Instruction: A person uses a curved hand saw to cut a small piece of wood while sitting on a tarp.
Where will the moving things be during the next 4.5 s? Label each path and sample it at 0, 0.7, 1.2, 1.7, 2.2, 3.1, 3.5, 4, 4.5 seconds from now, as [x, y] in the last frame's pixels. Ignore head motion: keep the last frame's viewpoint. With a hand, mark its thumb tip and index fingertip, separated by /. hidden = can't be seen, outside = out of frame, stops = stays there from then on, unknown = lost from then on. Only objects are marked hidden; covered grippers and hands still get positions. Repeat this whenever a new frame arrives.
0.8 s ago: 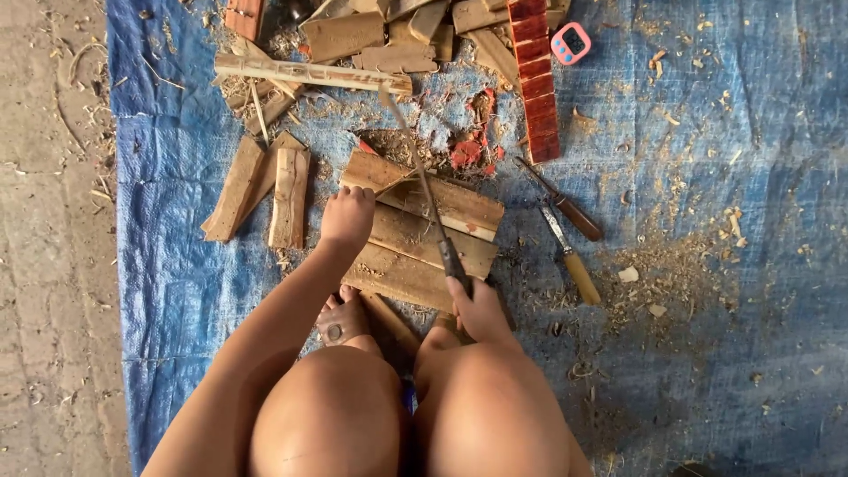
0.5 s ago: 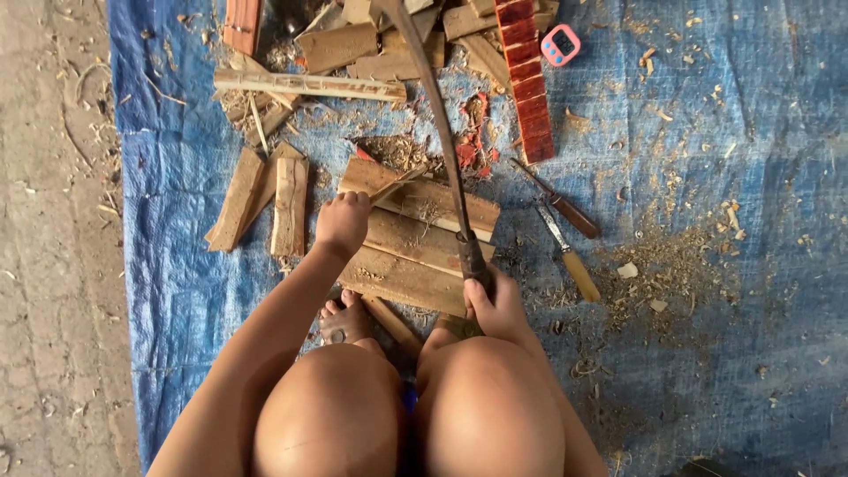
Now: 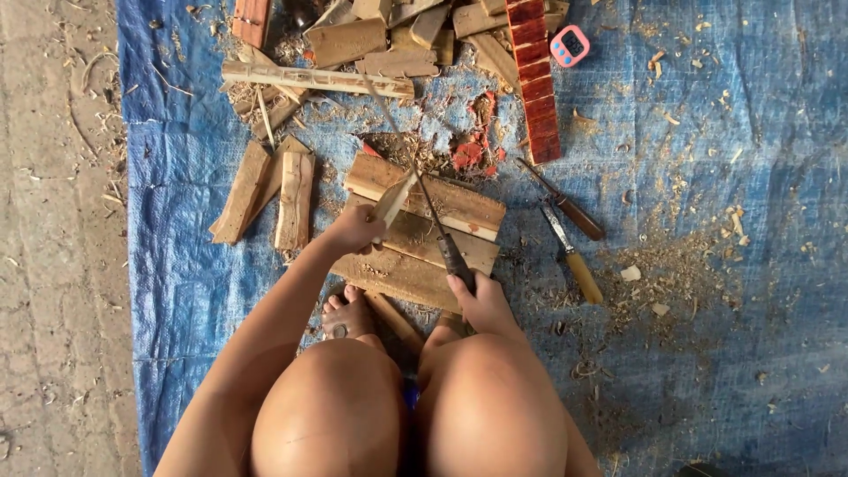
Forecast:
long curved blade with dark handle: [429, 203] [428, 224] [454, 202] [438, 208] [424, 226] [437, 176] [426, 230] [427, 223] [455, 162]
left hand: [382, 225]/[379, 223] [371, 224]/[365, 225] [369, 228]/[359, 229] [373, 228]/[364, 219] [373, 231]/[369, 220] [374, 229]/[369, 221] [372, 229]/[371, 226] [368, 224]/[370, 219] [369, 225]/[369, 219]
right hand: [451, 275]/[456, 295] [444, 284]/[458, 306] [466, 276]/[464, 301] [455, 281]/[459, 314] [445, 283]/[456, 311] [461, 273]/[466, 302] [447, 289]/[462, 324] [451, 286]/[454, 316] [469, 266]/[465, 302]

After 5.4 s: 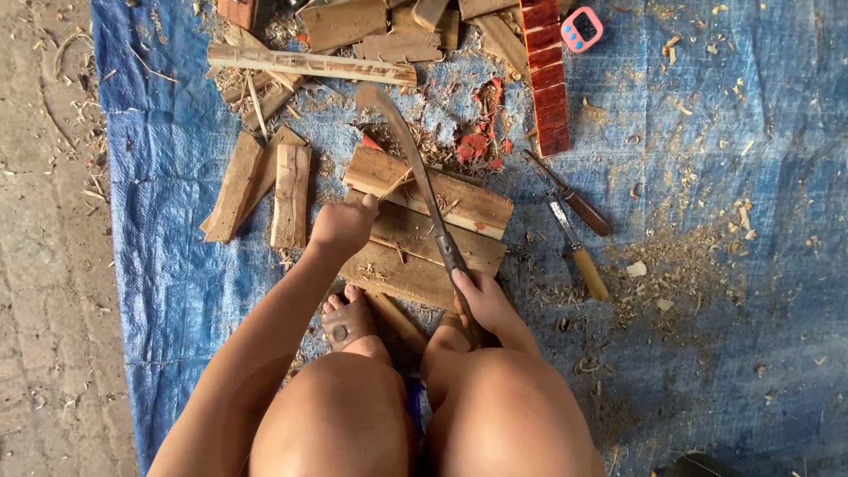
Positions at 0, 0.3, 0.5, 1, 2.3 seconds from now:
long curved blade with dark handle: [428, 196] [429, 177] [421, 216] [421, 214] [424, 204]
left hand: [360, 217]/[364, 214] [363, 217]/[367, 214] [367, 220]/[368, 220] [397, 218]/[360, 197] [380, 215]/[367, 213]

